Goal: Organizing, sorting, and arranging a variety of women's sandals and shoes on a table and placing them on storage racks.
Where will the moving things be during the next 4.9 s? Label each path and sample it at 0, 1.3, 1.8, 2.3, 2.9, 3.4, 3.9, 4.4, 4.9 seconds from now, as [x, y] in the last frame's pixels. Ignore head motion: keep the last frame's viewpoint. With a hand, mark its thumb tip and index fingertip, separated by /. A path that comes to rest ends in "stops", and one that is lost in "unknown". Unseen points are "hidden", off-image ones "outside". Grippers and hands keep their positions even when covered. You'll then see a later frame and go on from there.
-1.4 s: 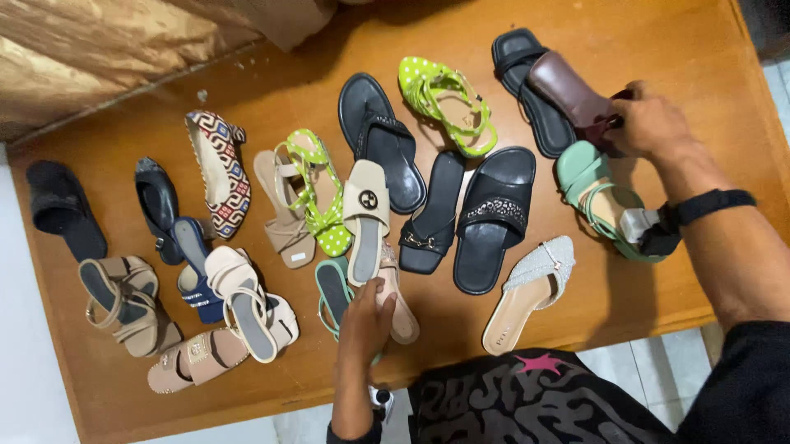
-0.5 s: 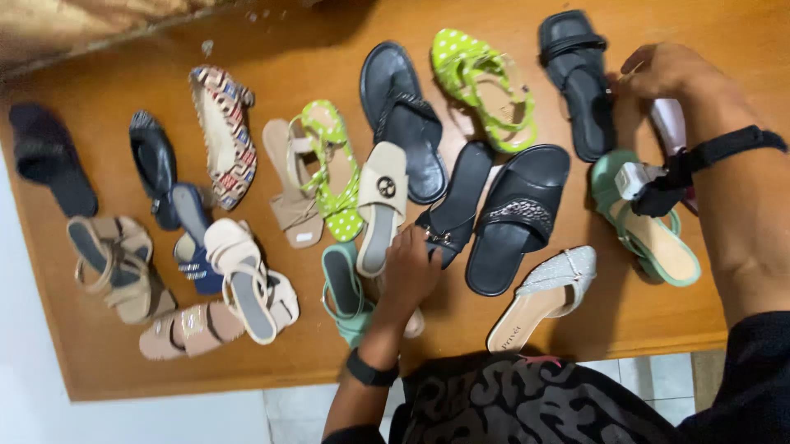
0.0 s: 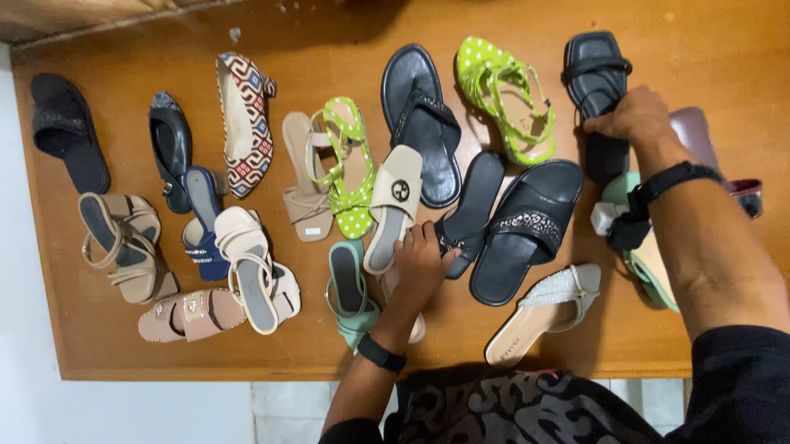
black strappy square-toe sandal: [599, 101] [593, 377] [666, 396] [605, 421] outside outside outside [523, 419] [438, 407]
black sandal with gold buckle: [469, 216] [479, 312] [489, 358] [479, 362] [462, 367] [456, 389] [457, 386] [431, 359] [388, 320]
left hand: [458, 253]/[431, 228] [448, 370]/[443, 310] [460, 381]/[466, 341] [468, 388]/[458, 344] [450, 395]/[443, 355] [436, 414]/[433, 375] [431, 394]/[435, 362] [398, 359]/[397, 334] [338, 334]/[350, 307]
right hand: [585, 131]/[628, 113] [573, 343]/[568, 291] [645, 327]/[665, 287] [571, 352]/[592, 314] outside/[581, 413] [669, 441]/[721, 425] [605, 386]/[642, 359] [563, 373]/[575, 345] [504, 338]/[510, 323]

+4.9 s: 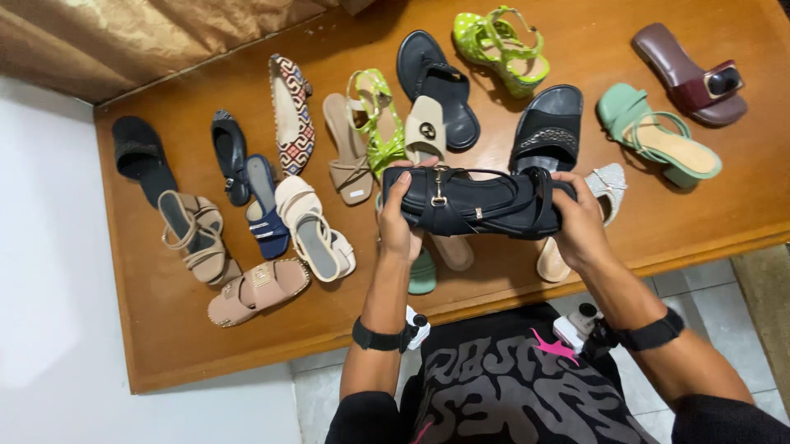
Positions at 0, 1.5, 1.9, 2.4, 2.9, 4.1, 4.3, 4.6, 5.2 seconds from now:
black strappy square-toe sandal: [506, 203] [475, 224] [485, 223] [563, 295] outside outside outside outside outside
black sandal with gold buckle: [442, 201] [413, 224] [424, 236] [503, 311] outside outside outside outside outside
left hand: [406, 176]/[411, 162] [383, 217]/[381, 191] [402, 238]/[398, 213] [470, 313]/[484, 273] outside/[684, 437] outside outside outside outside
right hand: [548, 189]/[550, 177] [516, 215]/[504, 231] [526, 217]/[522, 219] [603, 302]/[609, 277] outside outside outside outside outside

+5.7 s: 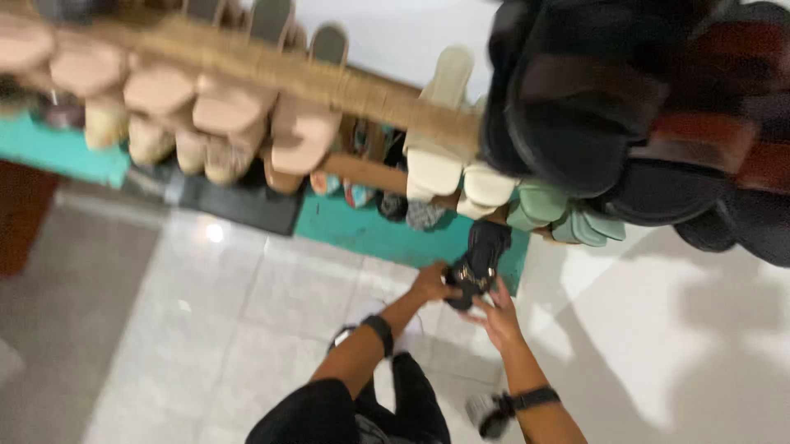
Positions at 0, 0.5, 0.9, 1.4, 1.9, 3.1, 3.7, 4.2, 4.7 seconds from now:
black sandal with gold buckle: [470, 277] [440, 227] [432, 219] [434, 205] [434, 205] hidden hidden hidden hidden
left hand: [459, 293]/[448, 272] [434, 243]/[421, 222] [435, 250]/[415, 222] [433, 250]/[416, 230] [305, 336]/[299, 326] outside outside outside outside
right hand: [476, 300]/[497, 275] [448, 244]/[461, 220] [443, 226]/[452, 212] [447, 231]/[459, 204] [427, 259]/[438, 233] outside outside outside outside

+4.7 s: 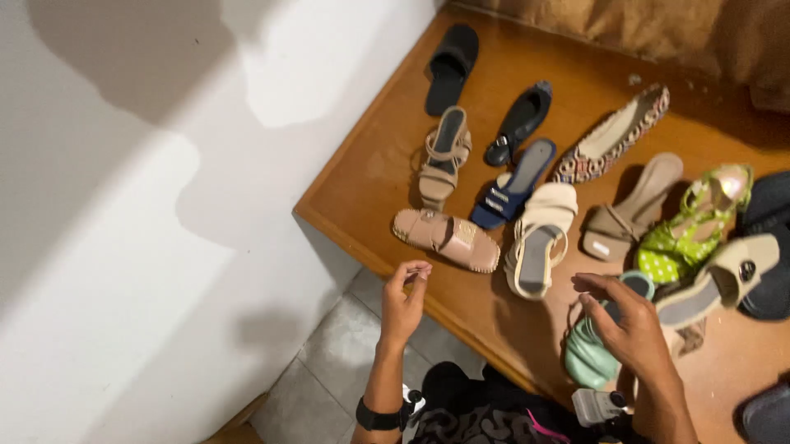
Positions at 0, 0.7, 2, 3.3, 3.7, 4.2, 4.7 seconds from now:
black slingback flat with jeweled toe: [520, 122] [520, 122] [477, 145] [483, 137] [476, 143] stops
left hand: [422, 270]/[425, 265] [473, 103]/[476, 106] [461, 164]/[464, 157] [469, 167]/[470, 163] [485, 216]/[486, 212] [500, 259]/[499, 236] [471, 246]/[474, 230]
right hand: [584, 295]/[579, 276] [586, 297]/[592, 282] [552, 274]/[562, 264] [650, 397]/[665, 385] [655, 383]/[663, 365] [588, 328]/[593, 308] [522, 265]/[535, 236]

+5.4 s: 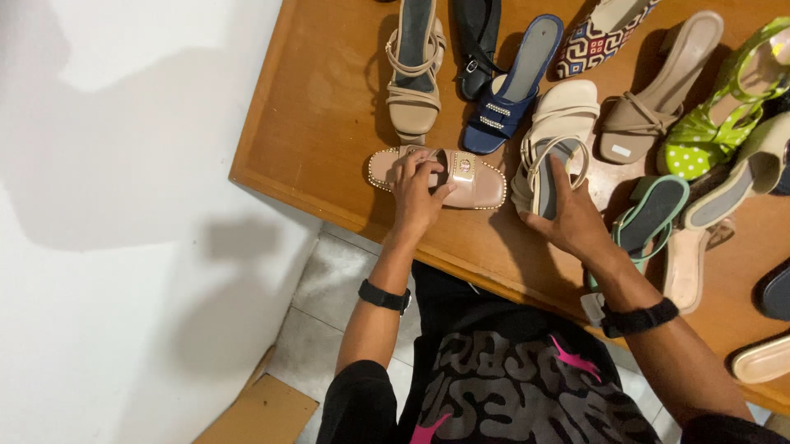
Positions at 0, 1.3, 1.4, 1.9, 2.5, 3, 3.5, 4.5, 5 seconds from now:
cream strappy heel with grey insole: [557, 148] [559, 171] [556, 170] [558, 172] [558, 170] [598, 189] [652, 212] [577, 176] [567, 179]
cream strappy heel with dark insole: hidden hidden hidden hidden hidden [558, 181] [548, 177] [553, 213] [541, 211]
left hand: [454, 188]/[439, 171] [445, 221]/[441, 202] [439, 220]/[444, 195] [435, 214]/[448, 191] [440, 215]/[450, 194] [519, 212]/[520, 184] [544, 193]/[518, 155] [535, 197]/[519, 169] [532, 199]/[528, 184]
right hand: [522, 219]/[555, 155] [523, 237]/[555, 182] [522, 235]/[556, 181] [519, 234]/[556, 183] [520, 231]/[558, 178] [578, 251]/[594, 202] [641, 280]/[650, 228] [572, 241]/[578, 194] [562, 244]/[569, 190]

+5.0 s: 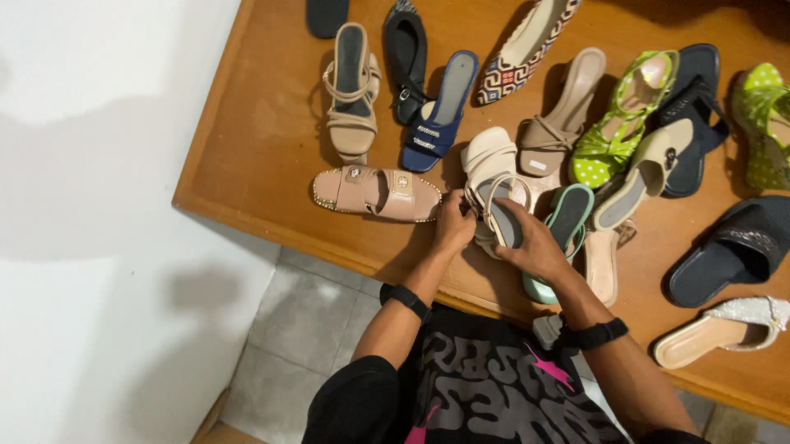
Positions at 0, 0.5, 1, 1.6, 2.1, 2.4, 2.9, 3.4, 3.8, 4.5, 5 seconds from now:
cream strappy heel with grey insole: [499, 187] [491, 201] [486, 210] [486, 235] [545, 314] [619, 414] outside outside outside outside outside
cream strappy heel with dark insole: [480, 220] [469, 223] [453, 224] [450, 240] [511, 336] [579, 422] outside outside outside outside outside
left hand: [473, 209]/[469, 195] [467, 212]/[462, 195] [452, 214]/[454, 204] [474, 232]/[477, 219] [529, 286]/[537, 277] [621, 380]/[620, 372] outside outside outside outside outside
right hand: [498, 249]/[500, 198] [485, 263]/[495, 207] [466, 268]/[488, 221] [462, 300]/[490, 249] [551, 389]/[597, 357] outside outside outside outside outside outside

